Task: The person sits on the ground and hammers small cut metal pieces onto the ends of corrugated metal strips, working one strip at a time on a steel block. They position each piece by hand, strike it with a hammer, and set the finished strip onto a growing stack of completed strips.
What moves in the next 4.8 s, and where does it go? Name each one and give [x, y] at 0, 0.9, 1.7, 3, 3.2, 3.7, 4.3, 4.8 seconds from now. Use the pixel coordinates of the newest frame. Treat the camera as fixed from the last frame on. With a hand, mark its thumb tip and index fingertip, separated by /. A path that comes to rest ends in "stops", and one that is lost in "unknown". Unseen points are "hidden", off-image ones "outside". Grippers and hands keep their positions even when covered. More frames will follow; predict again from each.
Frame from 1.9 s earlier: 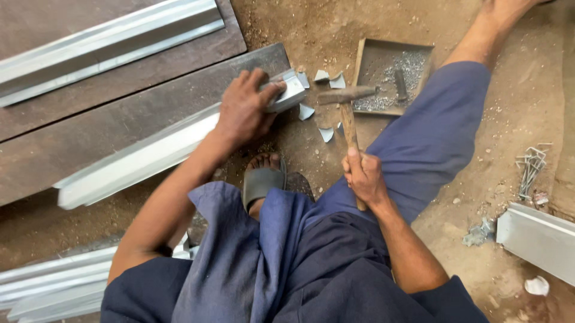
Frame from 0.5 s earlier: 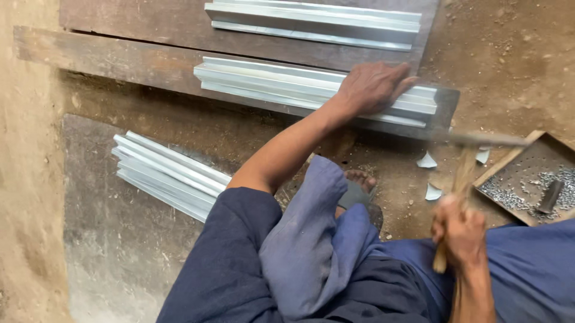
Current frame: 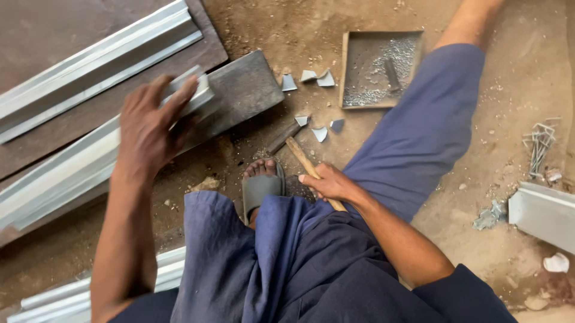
wooden-handled hammer: [303, 160] [304, 162] [287, 160] [288, 150] stops
corrugated metal strip: [90, 161] [89, 262] stops
corrugated metal strip: [97, 70] [97, 70] [53, 52] [129, 148] stops
small bent metal piece: [302, 120] [302, 120] [302, 120] [288, 155] [287, 166] [293, 153] [294, 143] [294, 142]
left hand: [200, 119]/[198, 82] [170, 219]/[169, 205] [97, 48]/[85, 11] [281, 146]/[286, 139] [284, 154]/[288, 160] [282, 143]/[285, 138] [292, 141]/[292, 123] [289, 137]/[287, 123]
right hand: [299, 178]/[315, 191] [297, 178]/[312, 186] [298, 176]/[316, 180] [300, 152]/[298, 151] [296, 166]/[294, 161] [293, 161]/[294, 145] [293, 156]/[289, 139] [291, 154]/[289, 138]

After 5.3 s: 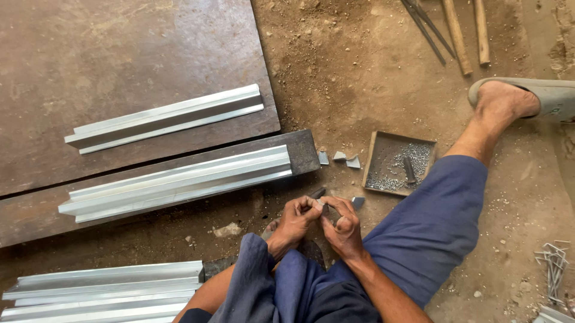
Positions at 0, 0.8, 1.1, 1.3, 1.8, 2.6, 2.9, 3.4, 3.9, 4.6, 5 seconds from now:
wooden-handled hammer: [320, 197] [320, 197] [320, 197] [320, 197] [320, 197] [368, 172] [367, 177] [362, 175] [328, 226] stops
corrugated metal strip: [178, 184] [207, 184] [209, 186] [211, 186] [212, 180] [213, 179] [213, 180] [212, 177] [204, 176] [209, 176] [209, 172]
small bent metal piece: [321, 205] [320, 160] [321, 162] [318, 162] hidden hidden hidden hidden hidden hidden hidden
left hand: [321, 208]/[320, 208] [296, 174]/[286, 157] [300, 169]/[291, 156] [300, 169]/[291, 156] [299, 170]/[296, 147] [315, 148]/[315, 132] [312, 151]/[314, 135] [310, 150]/[312, 133] [314, 156]/[317, 143] [321, 148]/[320, 139] [324, 145]/[320, 136]
right hand: [321, 214]/[322, 200] [320, 167]/[317, 153] [322, 165]/[318, 159] [320, 166]/[316, 172] [326, 191]/[333, 175] [355, 174]/[350, 194] [352, 177]/[350, 195] [348, 177]/[344, 199] [314, 236]/[323, 248] [370, 167]/[371, 167] [366, 164]/[367, 170]

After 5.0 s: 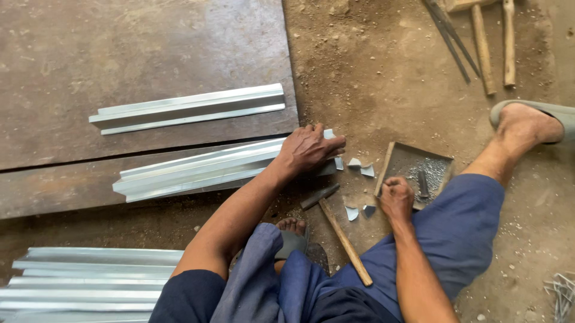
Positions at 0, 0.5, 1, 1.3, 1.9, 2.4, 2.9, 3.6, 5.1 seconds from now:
wooden-handled hammer: [338, 229] [338, 229] [338, 229] [338, 229] [338, 229] [338, 229] [343, 232] [369, 190] [421, 221]
tiny metal rivet: hidden hidden [367, 192] [335, 181] [335, 158] [336, 150] hidden hidden hidden
left hand: [343, 152]/[339, 142] [342, 149]/[337, 143] [338, 146]/[340, 136] [339, 125]/[336, 135] [341, 132]/[339, 145] [342, 126]/[341, 141] [342, 136]/[342, 148] [344, 130]/[341, 140] [339, 124]/[337, 130]
right hand: [382, 175]/[382, 181] [402, 168]/[399, 186] [374, 188]/[375, 183] [341, 177]/[342, 174] [336, 160]/[335, 157] [336, 151]/[340, 145] [341, 244]/[346, 251] [366, 196]/[360, 204] [383, 216]/[382, 222]

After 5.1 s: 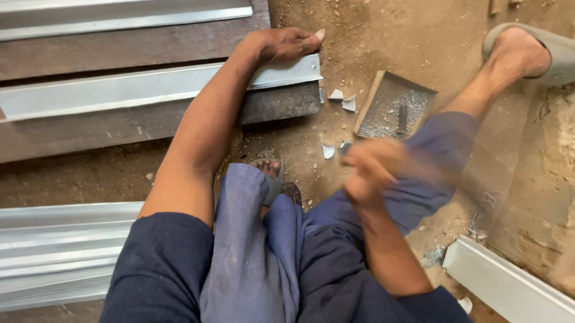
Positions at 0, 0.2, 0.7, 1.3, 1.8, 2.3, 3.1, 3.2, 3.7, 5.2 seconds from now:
wooden-handled hammer: [418, 170] [376, 93] [364, 161] [374, 138] [345, 162] [320, 174] [320, 174] [320, 174] [320, 174] [316, 167]
corrugated metal strip: [162, 89] [159, 87] [176, 112] [214, 124] [217, 125] [212, 127] [203, 125] [204, 125] [207, 139] [187, 124]
tiny metal rivet: hidden hidden hidden hidden hidden hidden [358, 122] [342, 116] [315, 104] hidden
left hand: [323, 39]/[316, 45] [323, 43]/[320, 41] [308, 115]/[317, 95] [286, 115]/[318, 104] [293, 119]/[319, 105] [296, 116]/[320, 104] [293, 114]/[320, 103] [293, 117]/[320, 106] [302, 142]/[323, 130] [307, 119]/[322, 92]
right hand: [376, 163]/[369, 165] [363, 123]/[350, 137] [349, 179]/[345, 194] [371, 149]/[361, 170] [336, 175]/[337, 187] [375, 124]/[379, 115] [362, 119]/[362, 115] [347, 116]/[347, 113] [319, 107]/[317, 103] [309, 161]/[322, 152]

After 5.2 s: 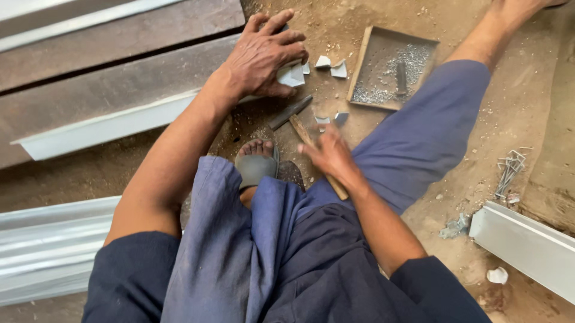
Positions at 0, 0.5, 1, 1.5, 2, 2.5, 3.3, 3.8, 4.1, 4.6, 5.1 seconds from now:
wooden-handled hammer: [308, 144] [337, 117] [325, 113] [348, 122] [338, 109] [330, 120] [330, 145] [313, 93] [317, 90] [305, 145] [323, 154]
corrugated metal strip: [160, 112] [156, 111] [155, 113] [156, 111] [154, 112] [153, 111] [113, 102] [124, 97] [126, 96] [128, 93] [30, 77]
left hand: [290, 91]/[301, 59] [288, 93]/[303, 54] [289, 91]/[304, 54] [290, 88]/[302, 52] [290, 88]/[299, 55] [293, 93]/[302, 57] [247, 76]/[243, 50] [221, 25]/[213, 39] [221, 26]/[212, 35] [186, 100]/[173, 49] outside
right hand: [302, 138]/[315, 127] [343, 139]/[337, 154] [335, 140]/[333, 151] [348, 139]/[336, 155] [344, 126]/[341, 138] [329, 139]/[331, 153] [327, 154]/[333, 168] [315, 112]/[316, 133] [316, 110]/[317, 129] [299, 164]/[311, 178] [223, 123]/[238, 110]

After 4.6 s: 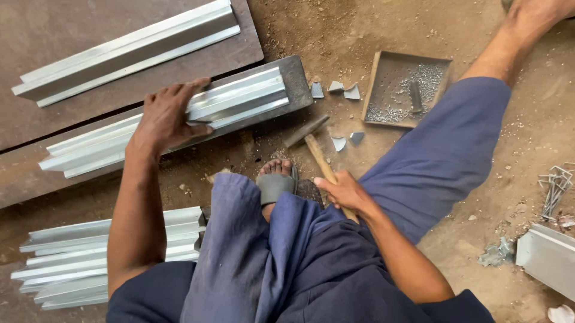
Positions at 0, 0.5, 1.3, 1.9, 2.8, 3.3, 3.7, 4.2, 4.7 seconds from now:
wooden-handled hammer: [322, 163] [330, 169] [330, 169] [330, 169] [330, 169] [330, 169] [330, 169] [324, 166] [394, 99]
corrugated metal strip: [166, 123] [93, 114] [163, 126] [176, 135] [167, 133] [196, 122] [197, 121] [200, 125] [206, 123]
small bent metal piece: [357, 138] [357, 138] [357, 138] [359, 140] [339, 114] [316, 83] hidden hidden hidden
left hand: [213, 126]/[203, 84] [8, 168]/outside [210, 136]/[198, 129] [265, 112]/[252, 102] [252, 116]/[238, 93] [286, 103]/[273, 84] [285, 104]/[276, 84] [302, 103]/[304, 61] [308, 77]/[307, 54]
right hand: [317, 182]/[330, 196] [242, 144]/[252, 132] [262, 102]/[261, 112] [361, 147]/[363, 146] [331, 127]/[335, 104] [312, 93]/[309, 79] [307, 102]/[311, 77] [315, 166]/[325, 166] [373, 115]/[366, 136]

